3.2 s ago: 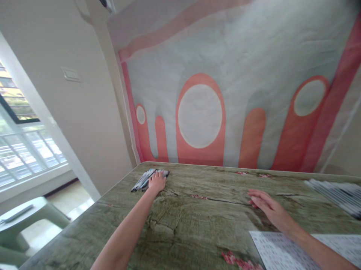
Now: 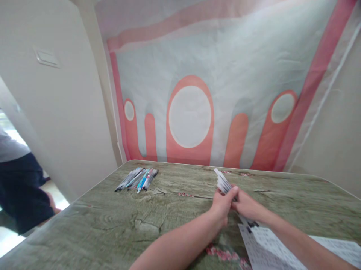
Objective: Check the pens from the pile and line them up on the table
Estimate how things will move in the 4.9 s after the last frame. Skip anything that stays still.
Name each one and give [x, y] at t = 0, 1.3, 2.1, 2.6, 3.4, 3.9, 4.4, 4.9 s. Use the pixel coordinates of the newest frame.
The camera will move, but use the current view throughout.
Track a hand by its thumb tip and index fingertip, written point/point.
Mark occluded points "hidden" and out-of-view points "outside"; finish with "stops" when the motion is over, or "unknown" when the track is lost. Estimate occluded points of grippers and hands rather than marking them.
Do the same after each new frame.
bunch of clear pens with black tips: [229, 191] [160, 174] [159, 181] stops
clear pen barrel: hidden hidden hidden hidden hidden [167, 177] [199, 182] [236, 193]
small translucent pen cap: hidden hidden hidden hidden hidden hidden [208, 172] [242, 180]
left hand: [236, 189]/[229, 187] [165, 174]/[159, 170] [161, 172]/[158, 169] [216, 196]/[215, 190] [204, 194]/[204, 190] [166, 180]/[167, 178] [198, 186]/[198, 190] [235, 203]/[234, 204]

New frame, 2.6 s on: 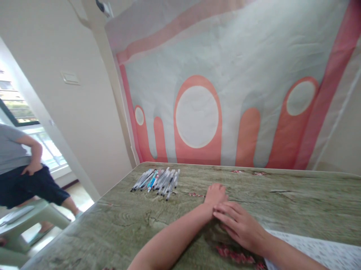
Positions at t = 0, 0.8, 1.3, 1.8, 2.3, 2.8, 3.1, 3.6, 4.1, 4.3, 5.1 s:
clear pen barrel: hidden hidden [177, 177] [209, 181] [248, 192] [252, 201] [246, 203] [242, 205] [248, 210] [254, 217] [258, 227]
small translucent pen cap: hidden hidden hidden [216, 172] [252, 179] [252, 182] [247, 184] [246, 184] [257, 179] [264, 175] [270, 175]
left hand: [228, 196]/[227, 189] [214, 194]/[215, 189] [176, 180]/[177, 178] [208, 185]/[208, 190] [247, 203]/[247, 205] [258, 200]/[258, 204] [249, 183]/[254, 190] [249, 185]/[251, 192] [252, 192]/[257, 195] [261, 199]/[269, 206] [267, 208]/[276, 217]
right hand: [227, 225]/[214, 216] [226, 225]/[228, 228] [225, 224]/[225, 226] [234, 198]/[235, 201] [256, 180]/[252, 182] [253, 181]/[248, 183] [251, 182]/[247, 188] [248, 183]/[246, 190] [257, 177]/[254, 180] [264, 175]/[263, 177] [272, 174]/[270, 176]

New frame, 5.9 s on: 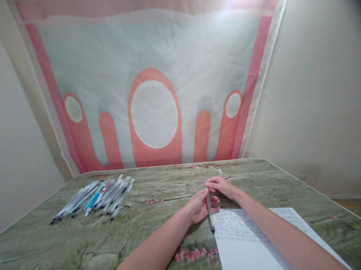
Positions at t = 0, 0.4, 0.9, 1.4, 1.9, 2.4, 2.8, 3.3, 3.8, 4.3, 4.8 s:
clear pen barrel: [210, 210] [209, 210] [208, 208] [211, 213] [211, 213] [211, 213] [211, 213] [211, 213] [206, 199] [197, 181] [195, 177]
right hand: [208, 185]/[208, 190] [207, 185]/[209, 190] [207, 184]/[208, 189] [224, 169]/[223, 171] [222, 172]/[221, 174] [224, 171]/[223, 172] [223, 171]/[220, 170] [223, 173]/[219, 170] [223, 169]/[221, 167] [206, 184]/[206, 192] [205, 185]/[207, 191]

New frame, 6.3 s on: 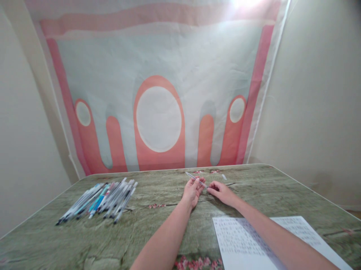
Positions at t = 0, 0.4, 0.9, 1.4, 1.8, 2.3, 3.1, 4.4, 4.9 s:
clear pen barrel: [197, 181] [197, 181] [197, 181] [198, 181] [197, 181] [195, 180] [173, 177] [190, 177] [190, 177]
thin black ink refill: hidden hidden hidden hidden hidden [206, 186] [199, 186] [230, 184] [228, 181]
left hand: [199, 179]/[198, 178] [199, 179]/[198, 178] [199, 179]/[198, 178] [199, 180]/[198, 178] [199, 180]/[198, 178] [197, 178]/[196, 177] [174, 174]/[176, 174] [191, 175]/[190, 175] [192, 175]/[191, 175]
right hand: [209, 189]/[210, 191] [209, 188]/[210, 192] [210, 187]/[210, 193] [209, 189]/[210, 192] [210, 190]/[210, 191] [212, 188]/[208, 189] [211, 192]/[211, 194] [238, 193]/[242, 196] [225, 180]/[227, 179]

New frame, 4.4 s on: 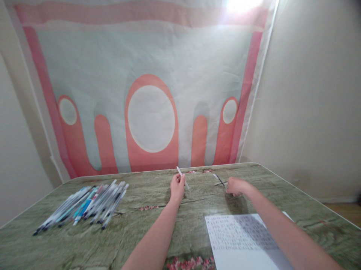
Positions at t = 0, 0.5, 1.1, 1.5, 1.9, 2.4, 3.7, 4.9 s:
clear pen barrel: [183, 178] [183, 178] [191, 180] [198, 184] [198, 184] [199, 184] [223, 179] [223, 185]
left hand: [184, 175]/[183, 175] [185, 176]/[184, 176] [192, 178]/[194, 179] [200, 182]/[202, 185] [200, 183]/[202, 187] [200, 184]/[201, 185] [203, 185]/[203, 187] [196, 181]/[197, 183]
right hand: [230, 191]/[233, 194] [217, 179]/[219, 179] [223, 177]/[224, 180] [222, 178]/[223, 181] [216, 181]/[218, 182] [217, 177]/[220, 181] [222, 178]/[221, 178] [225, 176]/[225, 177]

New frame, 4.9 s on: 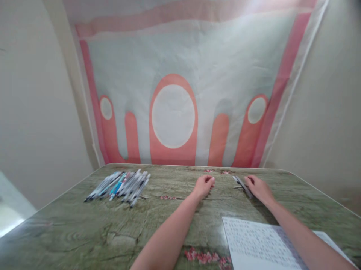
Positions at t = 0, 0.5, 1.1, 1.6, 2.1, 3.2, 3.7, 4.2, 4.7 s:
clear pen with black tip: hidden [145, 186] [161, 184] [221, 195] [223, 198] [222, 200] [225, 204] stops
small translucent pen cap: hidden hidden [167, 182] [223, 180] [227, 180] [227, 180] [232, 176] [230, 174] [228, 175]
left hand: [214, 179]/[215, 181] [155, 182]/[155, 180] [167, 184]/[164, 184] [224, 181]/[227, 184] [228, 183]/[231, 187] [227, 182]/[230, 188] [231, 194]/[233, 192] stops
right hand: [246, 179]/[246, 180] [243, 181]/[242, 180] [243, 181]/[242, 179] [242, 175]/[238, 177] [227, 178]/[226, 186] [226, 177]/[227, 186] [232, 174]/[231, 177] [233, 176]/[230, 173] [233, 180]/[228, 171]

